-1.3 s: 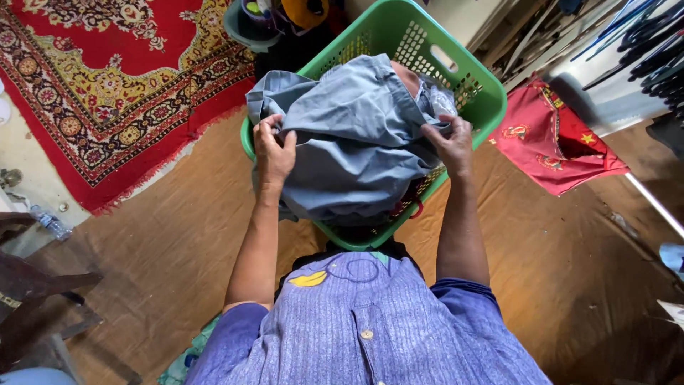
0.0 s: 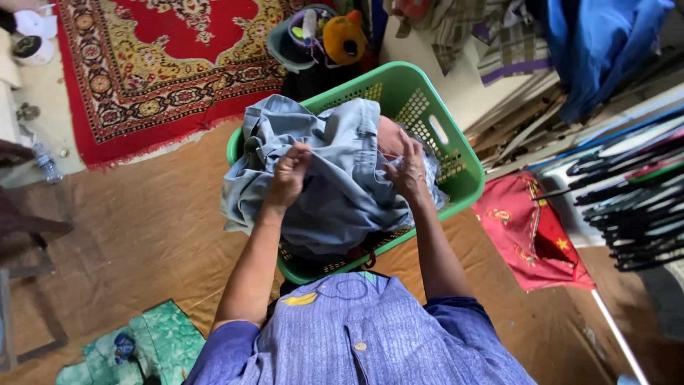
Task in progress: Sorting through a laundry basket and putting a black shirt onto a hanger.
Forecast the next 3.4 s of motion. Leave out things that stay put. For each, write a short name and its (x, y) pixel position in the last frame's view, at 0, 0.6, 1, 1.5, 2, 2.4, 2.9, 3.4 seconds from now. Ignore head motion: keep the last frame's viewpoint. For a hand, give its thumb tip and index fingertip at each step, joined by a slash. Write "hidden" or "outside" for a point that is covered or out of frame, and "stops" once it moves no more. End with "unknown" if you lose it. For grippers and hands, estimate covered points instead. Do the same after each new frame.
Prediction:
grey-blue garment: (326, 176) (315, 182) (321, 177) (332, 175) (323, 167) (355, 164) (349, 170) (368, 176)
left hand: (309, 158)/(312, 156) (223, 170)/(235, 172) (302, 170)/(287, 151) (278, 162)/(282, 159) (307, 177)/(275, 151) (331, 186)/(313, 156) (302, 148)/(312, 140) (335, 155)/(339, 140)
right hand: (383, 166)/(400, 131) (361, 152)/(362, 148) (380, 153)/(372, 152) (396, 132)/(403, 128) (379, 144)/(381, 127) (451, 150)/(443, 128) (383, 183)/(380, 164) (406, 199)/(417, 172)

